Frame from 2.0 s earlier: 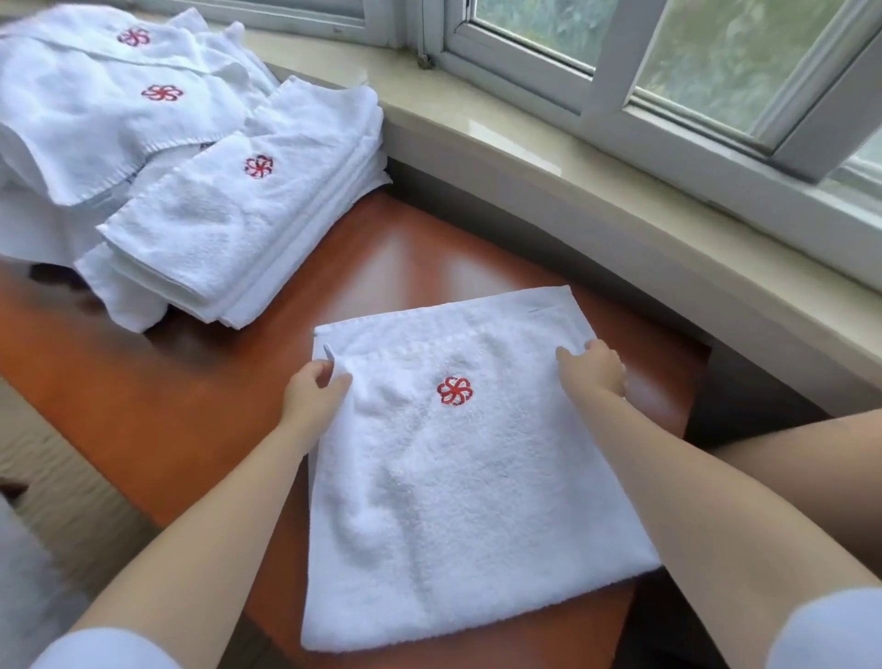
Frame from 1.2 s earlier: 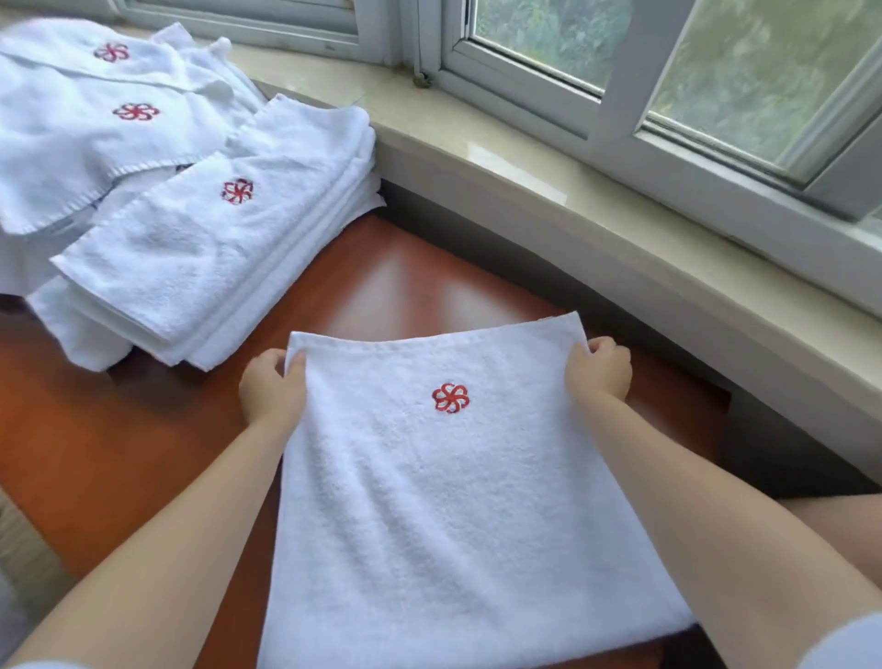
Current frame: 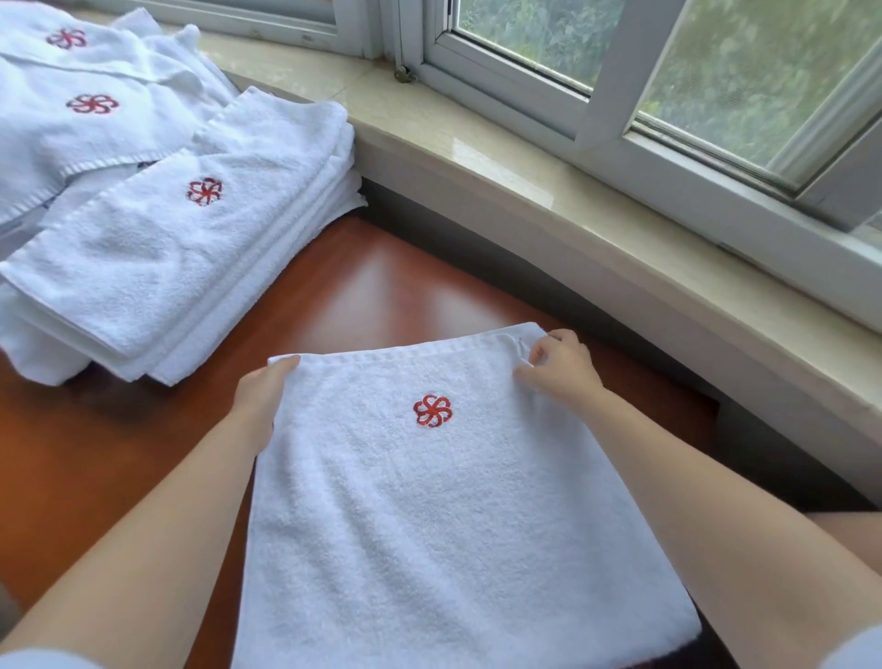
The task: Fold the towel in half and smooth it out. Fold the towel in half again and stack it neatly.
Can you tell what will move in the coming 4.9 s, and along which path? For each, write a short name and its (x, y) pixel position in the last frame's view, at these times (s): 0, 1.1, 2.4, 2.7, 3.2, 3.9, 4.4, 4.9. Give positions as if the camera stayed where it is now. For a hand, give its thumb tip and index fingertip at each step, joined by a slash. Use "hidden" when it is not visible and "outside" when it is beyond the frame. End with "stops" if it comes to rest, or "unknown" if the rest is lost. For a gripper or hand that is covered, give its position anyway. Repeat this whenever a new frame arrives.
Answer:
white towel with red flower emblem: (452, 503) (444, 503) (348, 322) (340, 421) (329, 507) outside (403, 581) (389, 557)
left hand: (298, 354)/(296, 363) (288, 348)/(280, 353) outside outside outside outside (129, 561)/(127, 536) (179, 545)/(168, 544)
right hand: (519, 370)/(531, 369) (556, 346)/(576, 335) (736, 117)/(710, 148) (799, 108)/(752, 113) (831, 133)/(767, 144) (680, 488)/(647, 477) (589, 414)/(566, 405) (531, 438)/(546, 427)

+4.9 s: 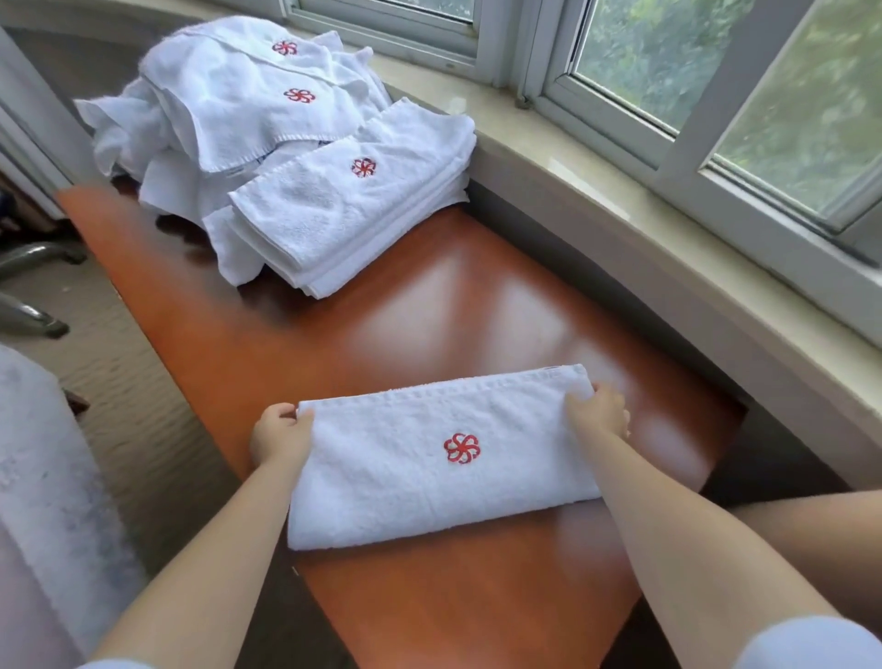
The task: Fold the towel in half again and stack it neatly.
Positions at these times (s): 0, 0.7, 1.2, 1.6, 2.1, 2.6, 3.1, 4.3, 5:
white towel with red flower emblem: (449, 458) (477, 603) (284, 597) (91, 483) (102, 233) (98, 91) (125, 24) outside (309, 90)
left hand: (305, 409)/(294, 410) (342, 534)/(331, 517) (86, 528)/(116, 494) outside outside/(13, 114) outside outside outside (343, 110)/(364, 108)
right hand: (577, 396)/(590, 394) (570, 444)/(562, 466) (444, 411)/(439, 403) (266, 339)/(290, 329) (240, 101)/(228, 118) outside/(186, 18) outside outside (307, 122)/(316, 117)

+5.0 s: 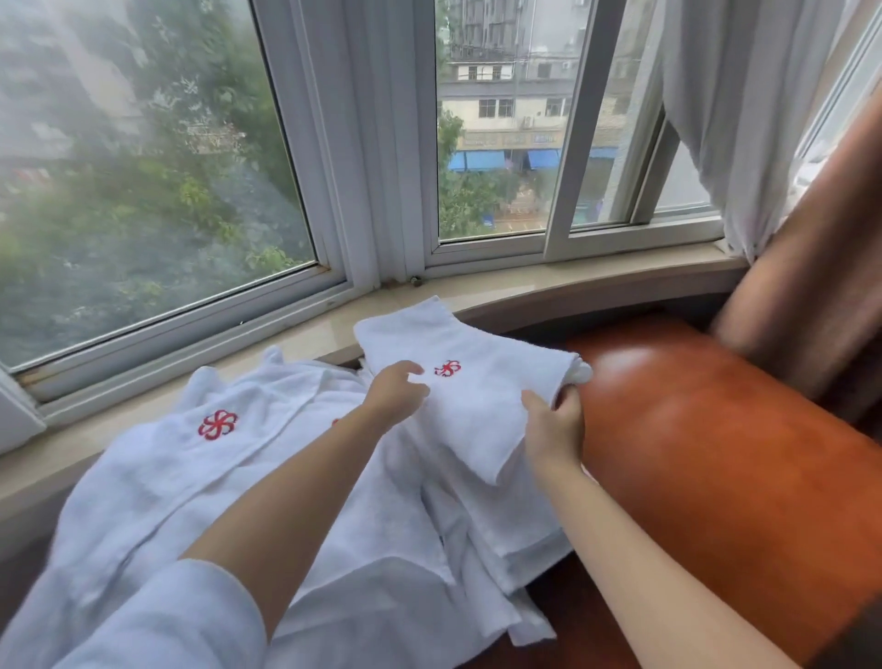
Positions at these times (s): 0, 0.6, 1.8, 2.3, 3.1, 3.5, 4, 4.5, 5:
white towel with red flower emblem: (469, 383) (478, 425) (463, 449) stops
white towel with red flower emblem: (158, 476) (158, 476) outside hidden hidden hidden outside outside (804, 321)
left hand: (421, 388)/(420, 370) (460, 435)/(459, 423) (206, 498)/(177, 458) (104, 483)/(87, 511) outside (119, 608)/(124, 573) (321, 369)/(318, 371) (714, 267)/(712, 266) (656, 317)/(675, 305)
right hand: (523, 397)/(531, 383) (566, 473)/(576, 459) (321, 527)/(322, 501) (187, 535)/(234, 477) outside/(56, 563) (112, 574)/(205, 534) (449, 375)/(483, 347) (775, 280)/(801, 257) (714, 276)/(729, 265)

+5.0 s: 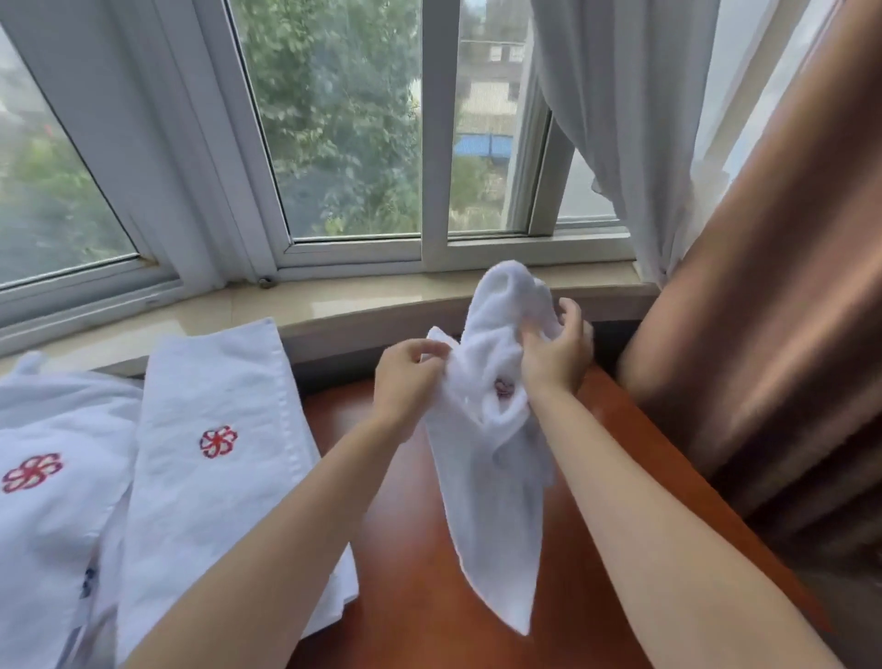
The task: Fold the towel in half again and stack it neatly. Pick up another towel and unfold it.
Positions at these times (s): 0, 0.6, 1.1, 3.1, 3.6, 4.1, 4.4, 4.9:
white towel with red flower emblem: (489, 421) (508, 452) (604, 588) (672, 556) (633, 536) (609, 560) (579, 542) (622, 502)
left hand: (435, 366)/(458, 355) (432, 523)/(442, 521) (536, 650)/(526, 655) outside outside (514, 618)/(493, 631) (458, 556)/(469, 566) (480, 485)/(467, 485)
right hand: (532, 319)/(561, 305) (573, 457)/(573, 469) (683, 602)/(676, 600) (720, 532)/(723, 540) (771, 557)/(799, 558) (663, 483)/(662, 486) (607, 446)/(603, 447) (642, 349)/(645, 362)

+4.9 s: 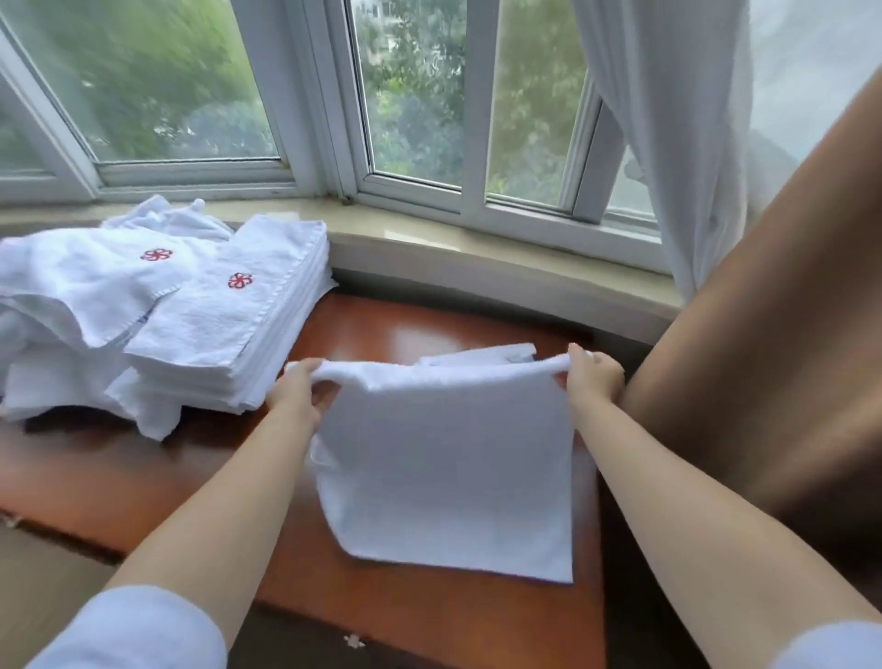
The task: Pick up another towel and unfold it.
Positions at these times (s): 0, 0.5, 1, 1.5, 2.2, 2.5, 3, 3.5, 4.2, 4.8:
white towel with red flower emblem: (448, 455) (492, 549) (496, 529) (460, 313) (503, 480) (493, 499) (481, 506) stops
left hand: (329, 366)/(323, 363) outside/(350, 656) (400, 500)/(406, 487) (304, 367)/(289, 331) (372, 639)/(364, 613) (389, 595)/(383, 603) (358, 450)/(352, 450) (379, 418)/(372, 410) (343, 434)/(342, 448) (339, 409)/(338, 423)
right hand: (574, 348)/(567, 360) (639, 580)/(635, 578) (572, 450)/(565, 451) (600, 277)/(607, 295) (665, 479)/(658, 480) (606, 489)/(610, 487) (542, 392)/(552, 381) (510, 382)/(510, 376) (535, 365)/(532, 372) (538, 349)/(539, 361)

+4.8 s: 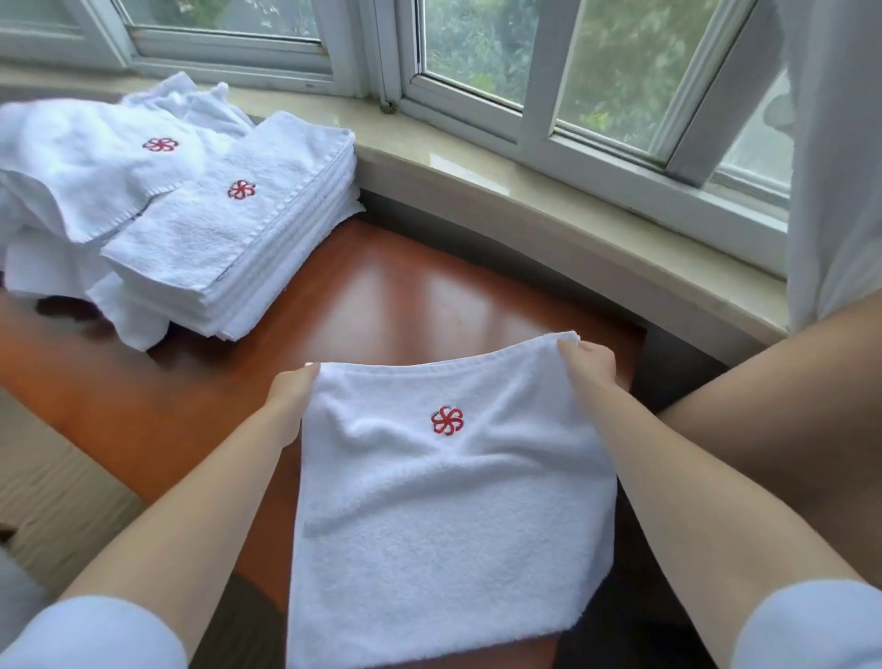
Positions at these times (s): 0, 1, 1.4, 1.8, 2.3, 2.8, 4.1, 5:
white towel with red flower emblem: (449, 499) (496, 519) (453, 507) (393, 273) (470, 505) (460, 490) (439, 525) (87, 386)
left hand: (315, 363)/(317, 375) (124, 412)/(123, 443) (204, 384)/(204, 401) (106, 185)/(116, 172) (291, 574)/(278, 542) (277, 490)/(279, 484) (306, 564)/(301, 533) outside
right hand: (564, 341)/(562, 356) (868, 310)/(788, 351) (649, 313)/(640, 351) (657, 154)/(674, 140) (667, 463)/(647, 436) (616, 381)/(603, 370) (553, 427)/(556, 429) (238, 254)/(253, 271)

